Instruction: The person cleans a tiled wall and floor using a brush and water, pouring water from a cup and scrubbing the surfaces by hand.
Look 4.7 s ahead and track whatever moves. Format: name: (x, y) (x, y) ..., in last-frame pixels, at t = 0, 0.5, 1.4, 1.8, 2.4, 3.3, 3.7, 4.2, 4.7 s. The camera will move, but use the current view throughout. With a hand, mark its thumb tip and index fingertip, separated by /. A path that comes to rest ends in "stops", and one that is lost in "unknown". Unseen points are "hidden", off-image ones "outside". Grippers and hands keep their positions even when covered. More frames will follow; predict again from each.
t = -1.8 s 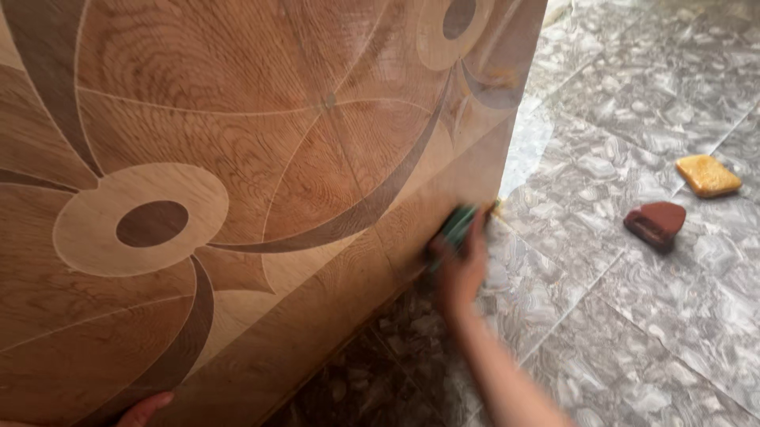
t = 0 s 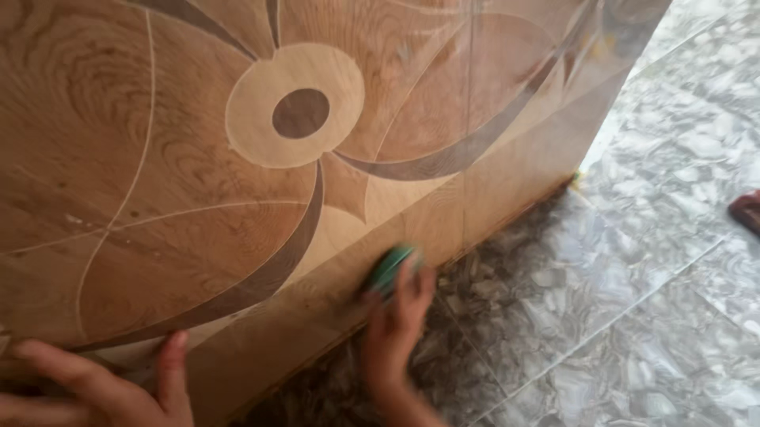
green scrub brush: (391, 272) (452, 255) (367, 249) (606, 129) (638, 21) hidden (269, 356) outside outside
right hand: (378, 290)/(407, 257) (434, 261)/(478, 237) (398, 270)/(355, 233) (580, 129)/(648, 80) (581, 59)/outside unknown

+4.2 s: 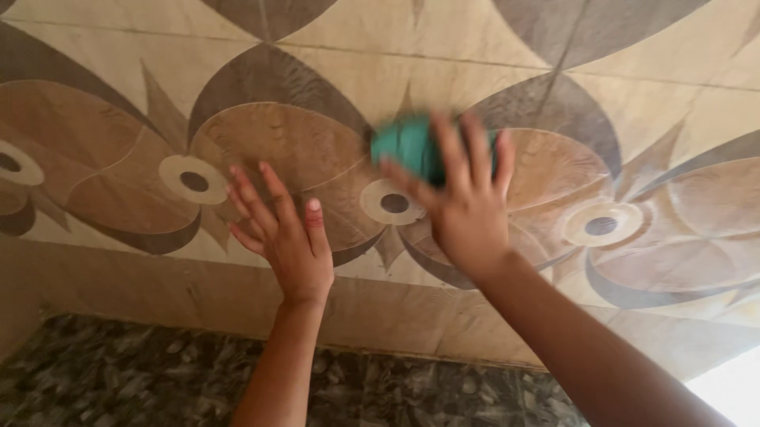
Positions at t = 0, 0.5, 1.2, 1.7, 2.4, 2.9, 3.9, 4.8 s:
green scrub brush: (430, 151) (315, 180) (713, 139) (695, 142) (687, 130) outside outside outside
left hand: (311, 203)/(266, 169) (215, 268)/(211, 285) (350, 234)/(301, 201) (497, 208)/(486, 156) (548, 171)/(521, 123) (560, 174)/(530, 124) (554, 192)/(535, 140) (575, 200)/(568, 144)
right hand: (430, 199)/(386, 172) (325, 235)/(286, 216) (653, 182)/(682, 131) (658, 190)/(657, 152) (610, 162)/(668, 114) outside outside outside

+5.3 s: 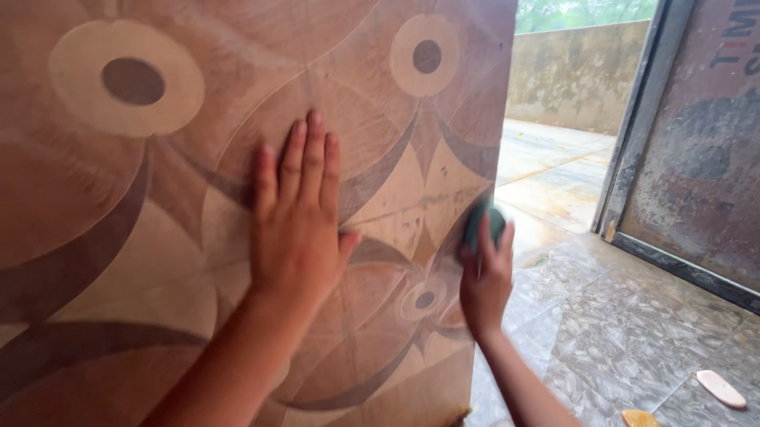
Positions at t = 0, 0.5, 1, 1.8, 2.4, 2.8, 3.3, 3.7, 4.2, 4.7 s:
green scrub brush: (483, 229) (471, 262) (486, 171) (498, 139) (509, 2) outside outside outside outside outside
left hand: (361, 235)/(328, 138) (364, 238)/(349, 120) (381, 219)/(381, 95) (402, 202)/(393, 64) (424, 158)/(414, 8) (400, 3)/outside outside outside outside unknown
right hand: (470, 245)/(485, 211) (464, 274)/(459, 244) (487, 192)/(477, 158) (490, 167)/(495, 128) (496, 72)/(500, 12) (500, 43)/(456, 12) outside outside outside outside

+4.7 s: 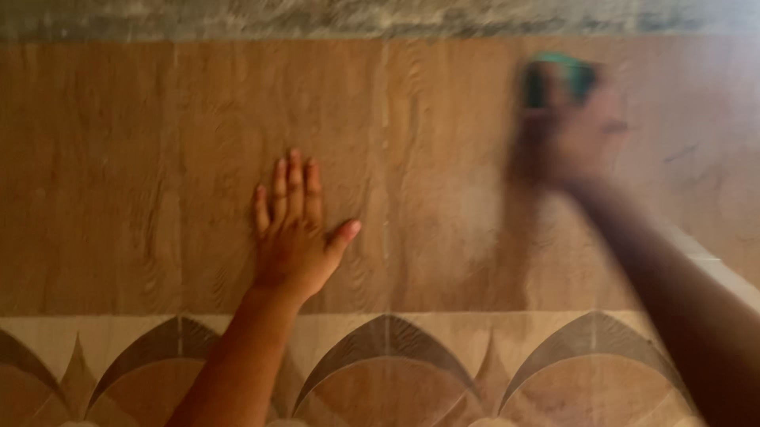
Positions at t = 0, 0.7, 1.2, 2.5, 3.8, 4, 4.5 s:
green scrub brush: (560, 82) (614, 202) (634, 223) (658, 200) (371, 254) (366, 159) (336, 230)
left hand: (357, 218)/(306, 158) (349, 218)/(326, 169) (345, 223)/(325, 176) (344, 219)/(320, 174) (170, 330)/(117, 210) (168, 352)/(129, 217) (177, 355)/(142, 219)
right hand: (531, 119)/(542, 69) (579, 224)/(596, 169) (607, 234)/(628, 202) (630, 197)/(673, 171) (363, 275)/(353, 250) (345, 178)/(349, 146) (330, 236)/(329, 206)

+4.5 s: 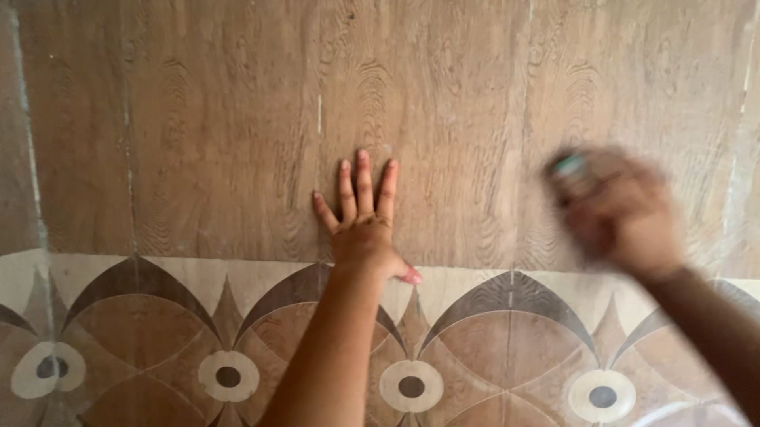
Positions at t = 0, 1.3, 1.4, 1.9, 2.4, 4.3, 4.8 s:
green scrub brush: (578, 176) (403, 137) (402, 157) (452, 122) (536, 151) (563, 321) outside
left hand: (419, 286)/(386, 157) (397, 270)/(316, 177) (395, 269)/(313, 175) (392, 268)/(311, 176) (393, 273)/(312, 180) (486, 312)/(462, 250) (532, 351)/(484, 240)
right hand: (568, 182)/(575, 151) (412, 153)/(376, 128) (385, 173)/(347, 148) (436, 145)/(405, 109) (544, 177)/(534, 155) (559, 357)/(556, 321) outside

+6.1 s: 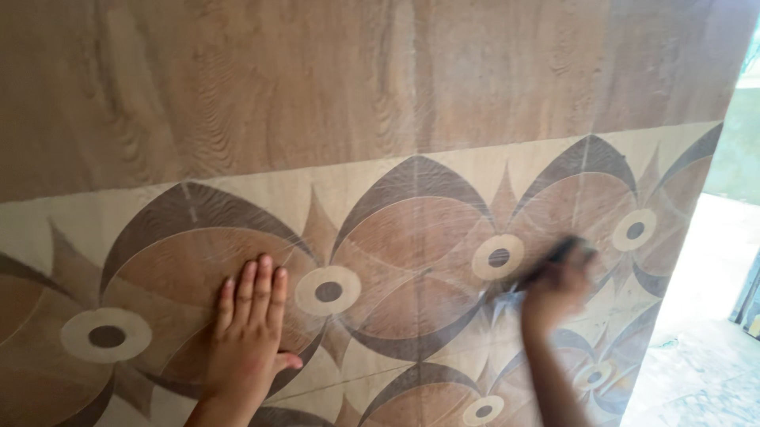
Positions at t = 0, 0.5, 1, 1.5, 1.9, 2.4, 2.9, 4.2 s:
green scrub brush: (563, 260) (521, 236) (437, 153) (690, 179) (369, 115) (707, 124) (363, 136) outside
left hand: (301, 370)/(278, 266) (329, 308)/(308, 199) (336, 309)/(322, 198) (341, 300)/(329, 196) (349, 267)/(321, 164) (307, 227)/(253, 85) (302, 228)/(248, 99) (315, 240)/(317, 176)
right hand: (550, 269)/(579, 239) (506, 268)/(503, 244) (426, 201)/(414, 151) (674, 179)/(702, 159) (355, 155)/(313, 102) (694, 126)/(734, 98) (353, 174)/(308, 128) (426, 25)/outside

